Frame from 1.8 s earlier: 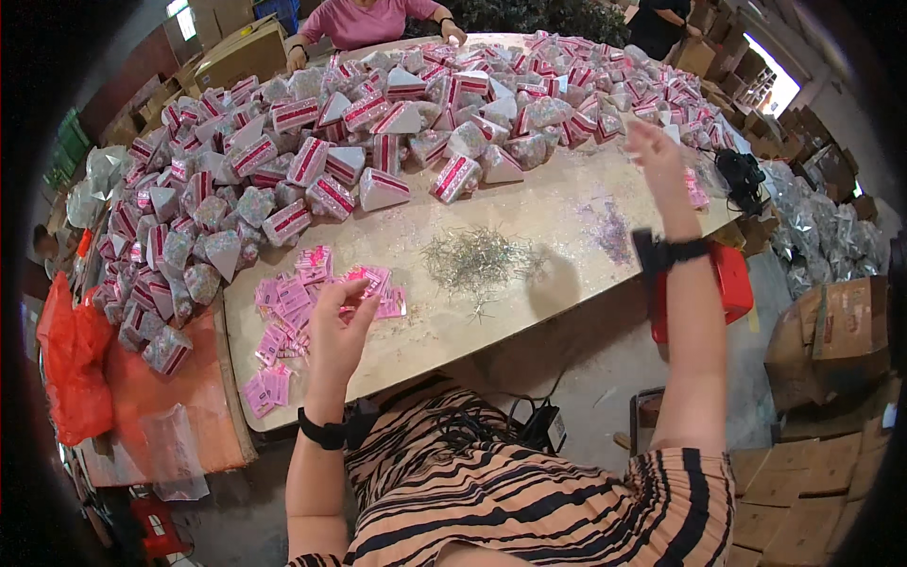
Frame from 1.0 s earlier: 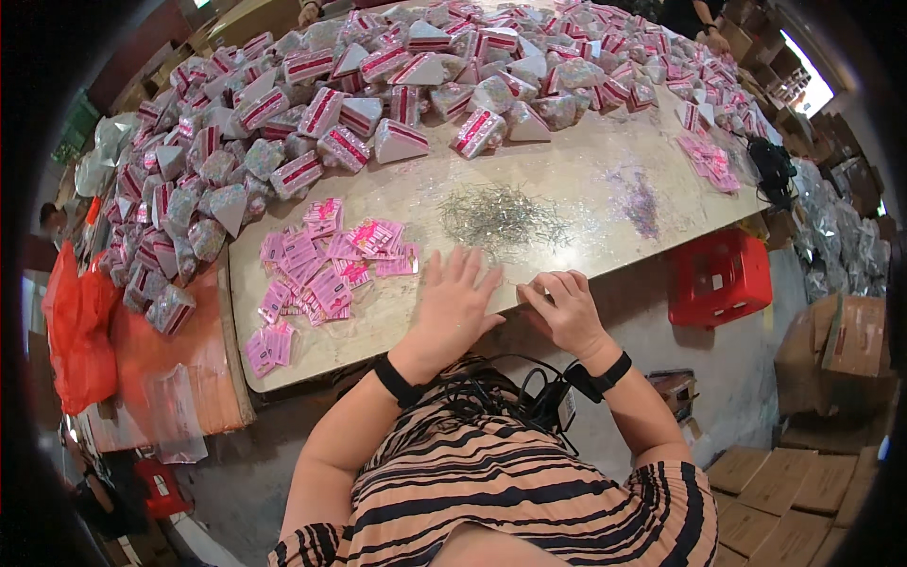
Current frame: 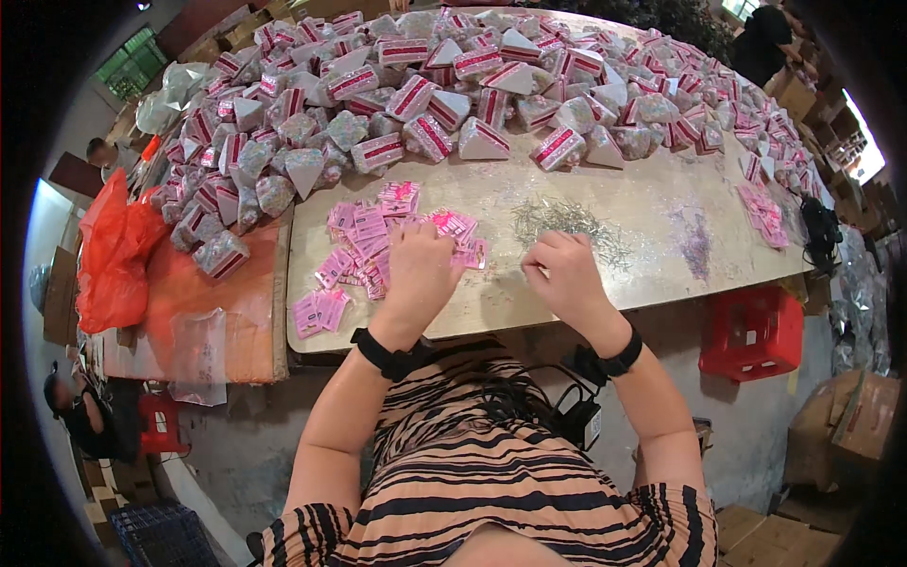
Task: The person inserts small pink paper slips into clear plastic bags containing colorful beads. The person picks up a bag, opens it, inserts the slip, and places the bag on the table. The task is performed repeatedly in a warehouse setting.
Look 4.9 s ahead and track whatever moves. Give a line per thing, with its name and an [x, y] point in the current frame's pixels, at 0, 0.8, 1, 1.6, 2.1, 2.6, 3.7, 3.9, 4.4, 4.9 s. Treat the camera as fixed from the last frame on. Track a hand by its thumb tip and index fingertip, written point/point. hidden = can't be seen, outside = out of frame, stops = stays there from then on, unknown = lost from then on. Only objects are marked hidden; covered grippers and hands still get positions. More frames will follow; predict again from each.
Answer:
clear triangular bead packet with pink stripe: [482, 139] [482, 139] [482, 139] [482, 139] [482, 139] [482, 139] [482, 139] [494, 140] [507, 155] [513, 160]
small pink paper slip: hidden [458, 251] [458, 249] [459, 228] [489, 251] [526, 286] hidden hidden hidden hidden
left hand: [457, 261]/[448, 251] [445, 258]/[441, 257] [446, 251]/[442, 244] [451, 205]/[446, 200] [484, 237]/[479, 226] [505, 267]/[503, 258] [494, 133]/[479, 120] [486, 141]/[476, 119] [491, 177]/[475, 173] [507, 193]/[493, 186]
right hand: [531, 263]/[535, 266] [496, 263]/[498, 265] [482, 250]/[484, 251] [482, 206]/[479, 205] [509, 225]/[504, 231] [523, 263]/[521, 269] [567, 240]/[565, 232] [578, 243]/[577, 235] [548, 181]/[551, 177] [542, 187]/[551, 188]

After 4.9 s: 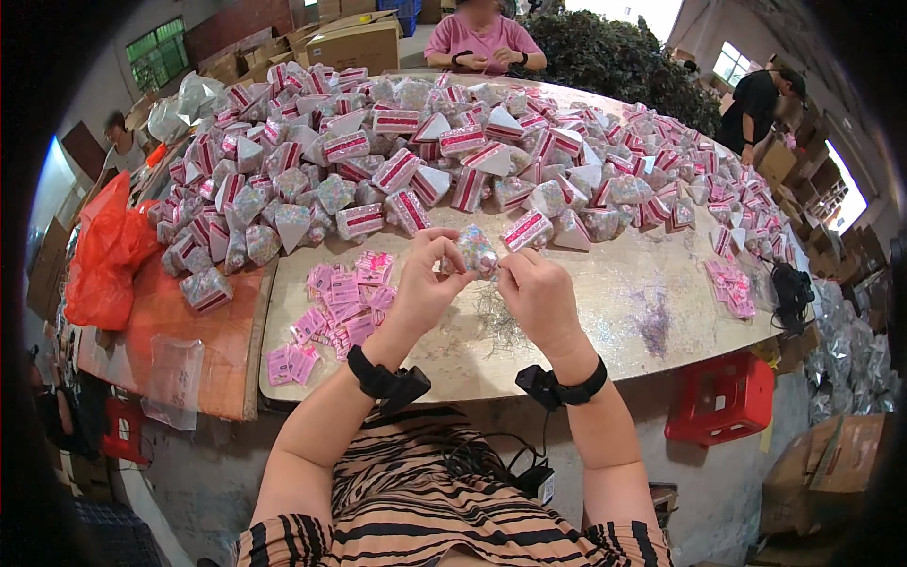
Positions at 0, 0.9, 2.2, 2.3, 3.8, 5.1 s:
clear triangular bead packet with pink stripe: [473, 251] [493, 274] hidden hidden hidden hidden
left hand: [472, 275]/[458, 268] [463, 303]/[457, 292] [430, 345]/[428, 337] [430, 346]/[428, 338] [411, 309]/[413, 277] [415, 265]/[413, 244]
right hand: [503, 272]/[510, 273] [493, 293]/[499, 299] [568, 371]/[580, 351] [563, 373]/[576, 352] [499, 320]/[502, 318] [442, 271]/[446, 269]

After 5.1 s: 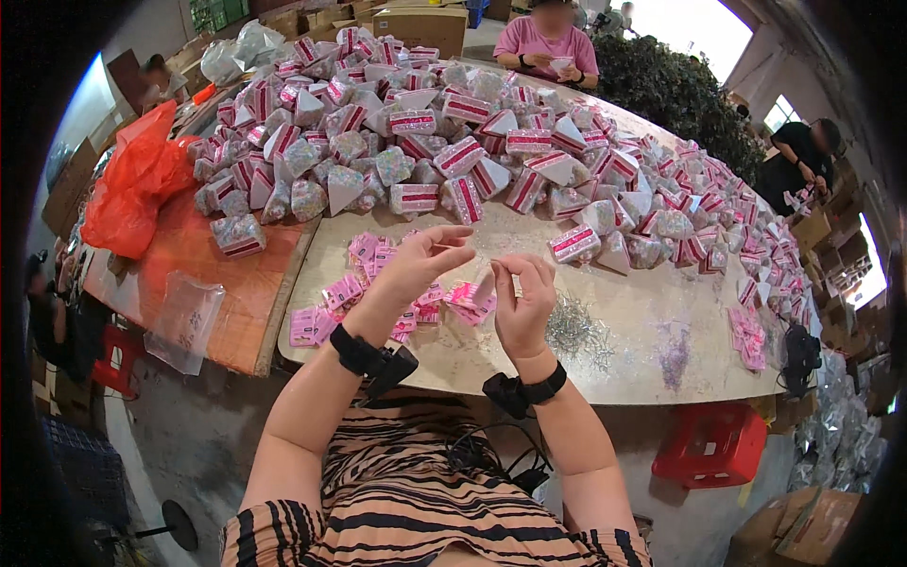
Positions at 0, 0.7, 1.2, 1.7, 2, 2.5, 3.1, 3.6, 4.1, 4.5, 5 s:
clear triangular bead packet with pink stripe: [574, 245] [574, 245] [574, 245] [574, 245] [574, 245] [574, 245] [574, 245] [584, 246] [582, 225] [556, 262] [543, 265]
small pink paper slip: [483, 288] [504, 297] [494, 338] [523, 352] [526, 356] [531, 364] hidden hidden hidden hidden hidden
left hand: [470, 254]/[469, 233] [499, 275]/[497, 273] [496, 315]/[506, 299] [501, 333]/[504, 323] [512, 337]/[507, 334] [516, 330]/[532, 321] [508, 337]/[506, 332] [568, 268]/[567, 247] [581, 249]/[576, 210] [553, 271]/[546, 237] [546, 283]/[533, 229]
right hand: [497, 265]/[501, 264] [520, 278]/[515, 277] [519, 303]/[515, 308] [523, 330]/[520, 330] [528, 333]/[527, 332] [537, 335]/[533, 337] [524, 348]/[526, 339] [595, 330]/[597, 326] [624, 341]/[629, 335] [585, 298]/[589, 292] [571, 295]/[574, 294]

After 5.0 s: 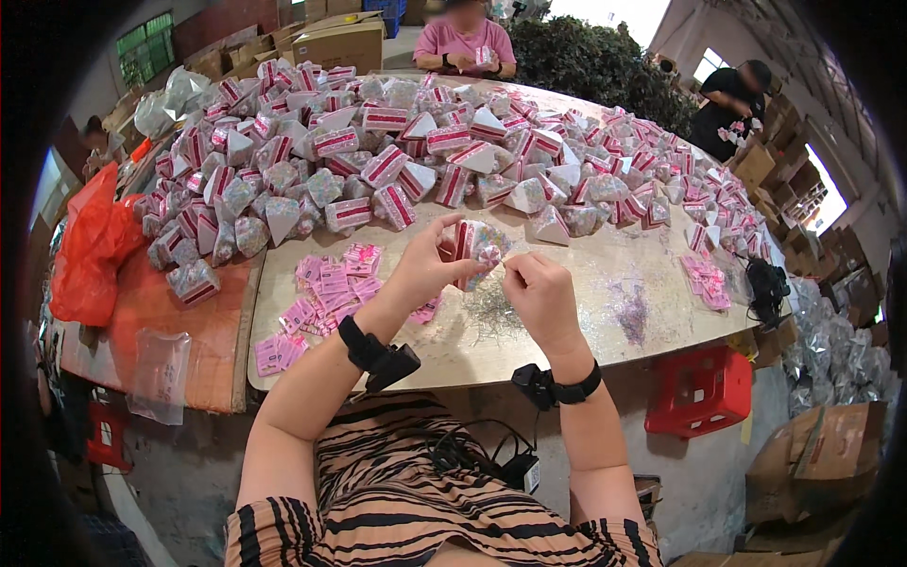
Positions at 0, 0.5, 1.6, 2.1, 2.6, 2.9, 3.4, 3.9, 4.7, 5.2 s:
clear triangular bead packet with pink stripe: [476, 249] [464, 241] [474, 266] [447, 310] hidden hidden hidden hidden hidden hidden
small pink paper slip: hidden hidden hidden hidden hidden hidden [416, 304] [416, 294] [449, 300] [472, 289]
left hand: [483, 266]/[463, 219] [472, 269]/[456, 206] [469, 293]/[454, 231] [428, 319]/[416, 267] [412, 318]/[408, 291] [402, 321]/[405, 287] [404, 319]/[408, 291] [412, 316]/[407, 281] [440, 307]/[453, 310] [467, 288]/[467, 281]
right hand: [509, 273]/[512, 270] [502, 275]/[506, 276] [483, 286]/[490, 295] [462, 311]/[463, 322] [639, 263]/[640, 261] [521, 383]/[527, 355] [550, 360]/[562, 338] [533, 378]/[545, 352] [538, 354]/[546, 352] [507, 306]/[503, 294]

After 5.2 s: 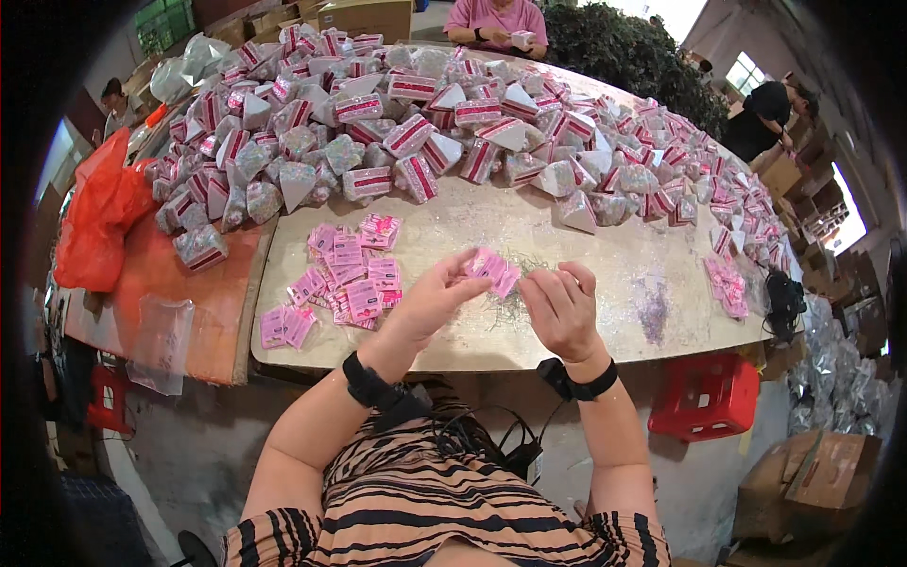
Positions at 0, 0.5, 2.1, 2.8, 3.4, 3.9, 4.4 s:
clear triangular bead packet with pink stripe: [415, 177] [415, 177] [415, 177] [415, 177] [442, 195] [469, 215] [472, 220]
small pink paper slip: [493, 271] [507, 283] [488, 350] [475, 320] hidden hidden hidden
left hand: [488, 269]/[488, 262] [504, 265]/[505, 259] [476, 323]/[476, 310] [495, 292]/[487, 292] [417, 194]/[424, 175] [452, 203]/[453, 206] [462, 219]/[452, 207]
right hand: [529, 293]/[526, 279] [536, 293]/[533, 277] [492, 320]/[492, 326] [505, 302]/[506, 297] [531, 292]/[531, 287] [505, 243]/[506, 237] [499, 247]/[504, 249]

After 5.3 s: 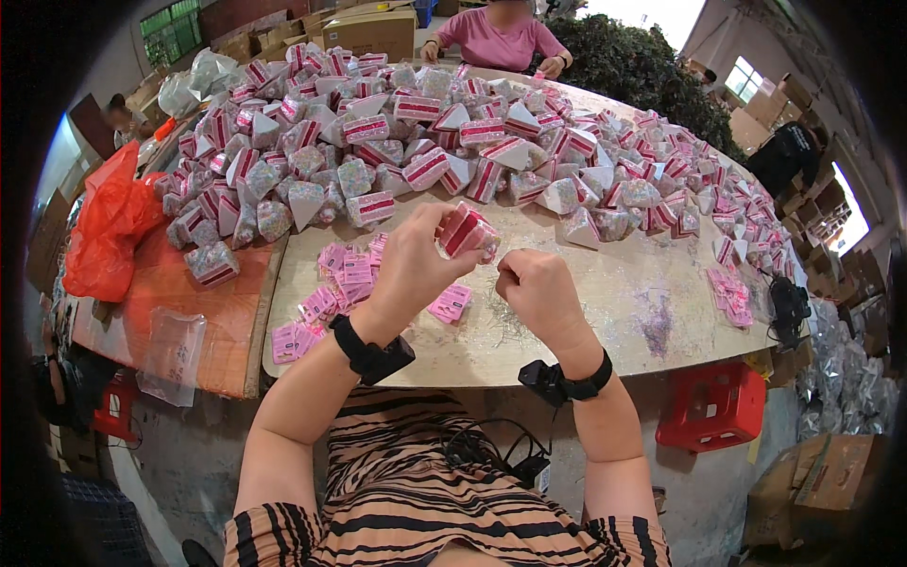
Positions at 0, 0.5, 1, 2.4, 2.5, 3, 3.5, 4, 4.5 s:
clear triangular bead packet with pink stripe: [468, 234] [468, 235] [472, 236] [460, 263] [461, 264] [430, 283] hidden hidden hidden
small pink paper slip: hidden hidden hidden [497, 329] [496, 332] [472, 346] hidden hidden hidden
left hand: [479, 256]/[458, 213] [479, 256]/[457, 216] [474, 255]/[463, 218] [454, 267]/[444, 251] [453, 268]/[443, 253] [431, 287]/[419, 274] [424, 294]/[419, 273] [381, 290]/[378, 275] [260, 250]/[237, 223]
right hand: [504, 275]/[508, 274] [505, 276]/[510, 274] [504, 274]/[512, 273] [476, 295]/[492, 302] [473, 298]/[489, 305] [440, 316]/[457, 321] [727, 221]/[719, 201] [599, 321]/[600, 319] [507, 359]/[520, 313]

